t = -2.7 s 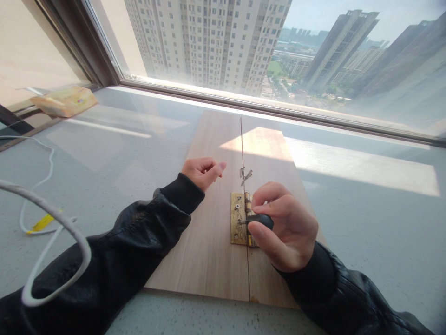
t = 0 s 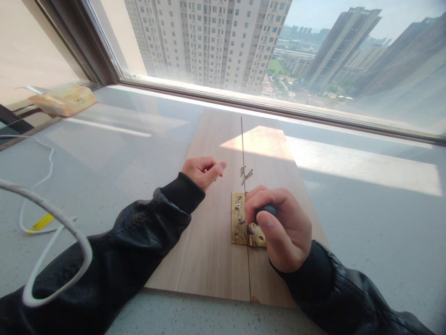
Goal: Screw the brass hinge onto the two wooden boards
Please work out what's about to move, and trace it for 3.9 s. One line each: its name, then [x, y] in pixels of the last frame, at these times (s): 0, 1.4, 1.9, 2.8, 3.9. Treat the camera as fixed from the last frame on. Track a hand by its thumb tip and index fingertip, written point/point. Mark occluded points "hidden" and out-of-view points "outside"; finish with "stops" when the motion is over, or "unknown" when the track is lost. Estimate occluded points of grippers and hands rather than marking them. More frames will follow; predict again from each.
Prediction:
short black-handled screwdriver: [262, 214] [257, 221] [259, 217] [258, 219] [251, 226]
right hand: [260, 215]/[255, 210] [251, 226]/[259, 219] [258, 217]/[250, 208] [277, 217]/[251, 209] [244, 237]/[255, 226]

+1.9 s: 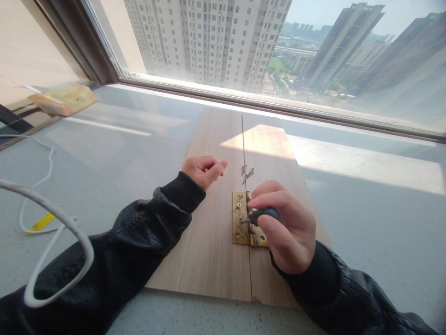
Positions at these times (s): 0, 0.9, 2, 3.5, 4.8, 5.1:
short black-handled screwdriver: [261, 217] [259, 219] [253, 226] [266, 211] [255, 222] [258, 226]
right hand: [259, 218]/[251, 208] [279, 217]/[252, 209] [246, 237]/[256, 226] [260, 217]/[284, 219] [264, 234]/[243, 219] [260, 240]/[256, 224]

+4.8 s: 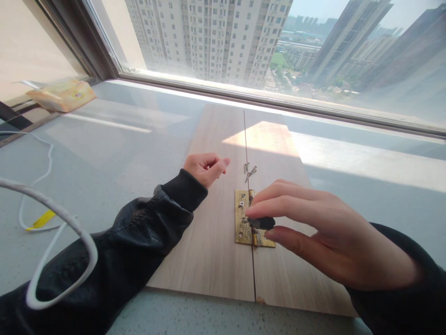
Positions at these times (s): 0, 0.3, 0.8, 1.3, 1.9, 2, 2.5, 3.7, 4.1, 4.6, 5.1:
short black-handled screwdriver: [261, 222] [264, 226] [268, 210] [261, 222] [259, 212] [257, 212] [258, 222] [267, 214] [258, 215] [257, 214] [266, 217]
right hand: [270, 235]/[248, 220] [266, 241]/[262, 225] [257, 213]/[289, 219] [248, 234]/[286, 237] [252, 221]/[249, 204] [260, 221]/[244, 202] [261, 235]/[248, 222] [254, 209]/[298, 229] [249, 223]/[284, 238] [261, 218]/[256, 205] [250, 218]/[278, 222]

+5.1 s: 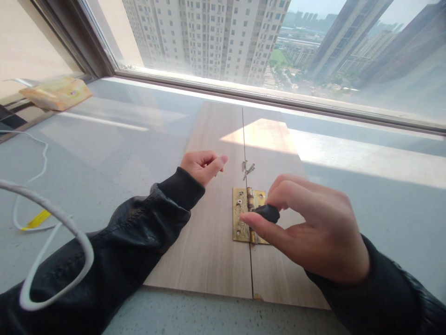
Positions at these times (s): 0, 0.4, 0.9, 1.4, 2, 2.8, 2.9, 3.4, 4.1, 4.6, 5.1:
short black-handled screwdriver: [263, 214] [253, 211] [257, 210] [255, 215] [261, 223] [261, 220] [259, 215] [256, 221] [257, 223] [257, 211] [255, 218]
left hand: [227, 156]/[220, 172] [227, 156]/[221, 171] [227, 156]/[221, 172] [254, 195]/[222, 198] [287, 236]/[243, 221] [263, 227]/[266, 224] [261, 223]/[266, 222] [264, 247]/[263, 221] [267, 239]/[250, 226] [274, 237]/[257, 213] [263, 241]/[260, 228]
right hand: [246, 216]/[274, 219] [245, 221]/[243, 208] [247, 219]/[254, 214] [239, 224]/[263, 217] [245, 221]/[280, 231] [274, 223]/[274, 211] [274, 225]/[259, 215] [268, 230]/[251, 219] [258, 236]/[263, 225] [249, 219]/[274, 218] [261, 229]/[249, 217]

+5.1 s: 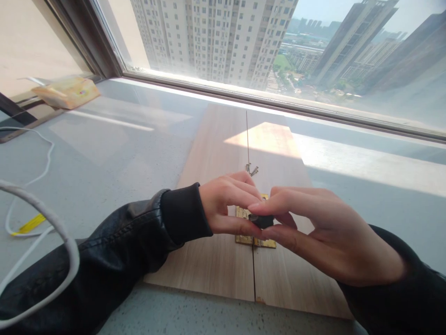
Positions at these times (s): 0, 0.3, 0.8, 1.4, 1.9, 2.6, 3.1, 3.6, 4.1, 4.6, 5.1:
short black-handled screwdriver: [260, 220] [258, 221] [259, 217] [259, 226] [261, 219] [259, 218] [257, 227] [254, 218] [255, 226] [256, 220] [253, 202]
left hand: [267, 242]/[264, 229] [275, 251]/[259, 221] [274, 241]/[267, 219] [265, 247]/[272, 234] [271, 236]/[275, 227] [267, 235]/[266, 220] [264, 248]/[268, 243] [267, 238]/[262, 225] [265, 246]/[265, 238] [265, 243]/[265, 234] [264, 226]/[259, 215]
right hand: [266, 230]/[254, 218] [260, 233]/[261, 222] [249, 224]/[278, 225] [258, 239]/[260, 230] [252, 236]/[258, 216] [251, 225]/[276, 221] [260, 236]/[256, 229] [244, 227]/[265, 219] [260, 236]/[261, 226] [278, 175]/[275, 173] [266, 179]/[257, 174]

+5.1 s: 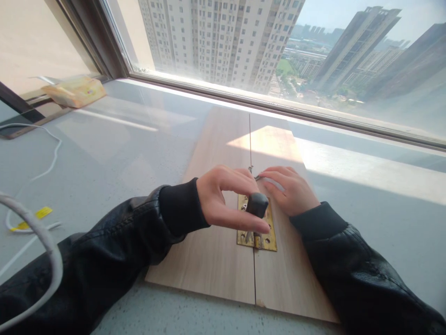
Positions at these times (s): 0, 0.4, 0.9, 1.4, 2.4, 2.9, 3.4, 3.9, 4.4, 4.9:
short black-handled screwdriver: [256, 205] [228, 173] stops
small silver screw: [258, 178] [266, 181] [252, 232] [244, 236] [242, 235] stops
left hand: [266, 229]/[261, 217] [239, 165]/[234, 171] [243, 165]/[235, 173] stops
right hand: [267, 182]/[259, 177] [272, 181]/[270, 182] [260, 230]/[261, 231] [255, 240]/[251, 241] [256, 240]/[245, 237] [252, 239]/[244, 237] [250, 239]/[242, 231] [247, 240]/[243, 230] [249, 239]/[242, 232] [247, 235]/[242, 233]

